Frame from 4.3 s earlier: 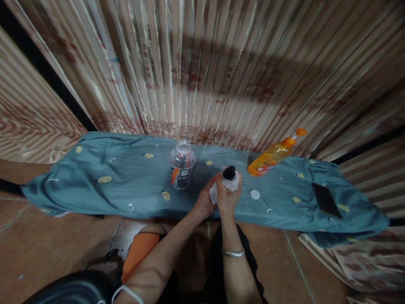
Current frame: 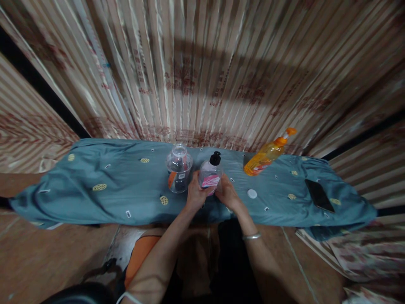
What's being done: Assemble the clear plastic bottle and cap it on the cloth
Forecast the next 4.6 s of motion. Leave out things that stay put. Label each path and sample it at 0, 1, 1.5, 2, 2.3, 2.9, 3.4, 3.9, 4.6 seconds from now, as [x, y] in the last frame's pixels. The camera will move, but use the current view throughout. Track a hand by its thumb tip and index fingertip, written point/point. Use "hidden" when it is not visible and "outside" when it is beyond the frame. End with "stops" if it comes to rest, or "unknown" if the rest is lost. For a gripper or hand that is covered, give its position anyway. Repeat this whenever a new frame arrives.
clear pump bottle with pink label: [210, 173] [261, 180] [270, 172] [270, 174] [269, 181] stops
white bottle cap: [252, 193] [252, 193] [252, 193] [252, 193] [252, 193] [250, 195] [248, 196] [186, 149] [188, 158]
left hand: [216, 185]/[204, 173] [244, 196]/[238, 177] [235, 207]/[236, 193] [232, 206]/[234, 192] [225, 206]/[227, 191] [190, 194]/[190, 190] [183, 182]/[160, 163] [190, 178]/[175, 161] [193, 181]/[180, 162]
right hand: [215, 189]/[216, 172] [237, 190]/[250, 185] [254, 180]/[269, 177] [254, 182]/[271, 177] [250, 193]/[262, 183] [240, 196]/[242, 188] [243, 193]/[246, 195] [190, 157]/[181, 146] [190, 165]/[187, 157]

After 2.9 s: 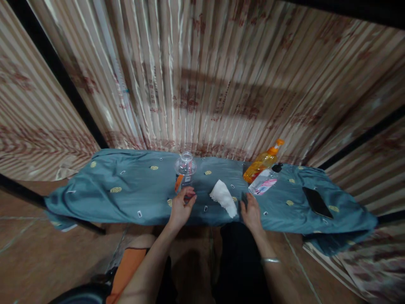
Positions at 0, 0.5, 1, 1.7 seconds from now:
white bottle cap: [250, 200] [248, 201] [193, 155] [195, 162]
left hand: [195, 195]/[195, 191] [189, 185]/[169, 168] [195, 182]/[182, 167] [197, 185]/[186, 168]
right hand: [240, 200]/[242, 194] [243, 198]/[246, 200] [195, 161]/[189, 153] [195, 168]/[193, 162]

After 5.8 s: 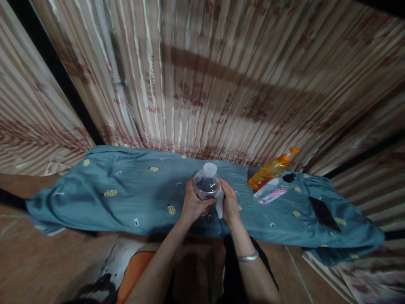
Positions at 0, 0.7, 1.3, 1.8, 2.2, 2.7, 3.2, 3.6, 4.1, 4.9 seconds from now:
clear plastic bottle with orange label: [206, 186] [205, 186] [203, 187] [205, 188] [206, 190] [205, 187] [208, 190] [206, 187] [200, 186] [195, 181]
white bottle cap: [209, 170] [208, 171] [207, 172] [212, 174] [212, 173] [214, 172] [214, 174] [209, 165] [202, 165] [196, 161]
white tissue: [220, 203] [208, 215] [210, 192] [218, 179] [210, 203] [221, 176] [196, 181] [215, 207] [211, 209] [205, 212]
right hand: [220, 183]/[216, 180] [211, 194]/[207, 193] [215, 171]/[206, 173] [225, 170]/[214, 167] [210, 183]/[206, 185] [221, 173]/[216, 163] [211, 176]/[207, 180] [216, 185]/[211, 181] [210, 174]/[201, 177] [206, 202]/[206, 196]

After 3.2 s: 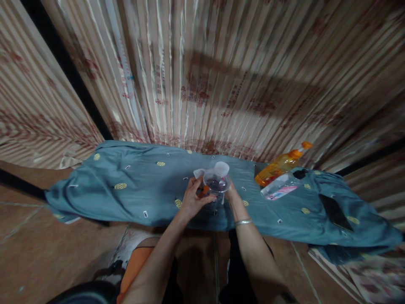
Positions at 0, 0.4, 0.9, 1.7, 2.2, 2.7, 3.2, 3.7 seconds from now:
clear plastic bottle with orange label: [215, 184] [213, 181] [207, 180] [202, 175] [192, 173] [183, 171] [181, 171] [189, 173]
white bottle cap: [221, 169] [216, 159] [208, 159] [203, 156] [196, 155] [183, 153] [178, 153] [190, 155]
white tissue: [202, 176] [222, 202] [217, 203] [212, 206] [233, 188] [202, 172] [264, 205] [203, 179]
left hand: [216, 198]/[209, 178] [215, 195]/[204, 173] [214, 194]/[200, 172] [209, 187]/[193, 170] [200, 184]/[182, 166] [192, 180]/[171, 164] [192, 181]/[178, 171] [194, 186]/[179, 167]
right hand: [218, 170]/[214, 174] [223, 180]/[217, 176] [217, 169]/[207, 171] [213, 196]/[212, 190] [238, 181]/[232, 186] [203, 183]/[200, 174] [266, 217]/[257, 205] [206, 189]/[201, 180]

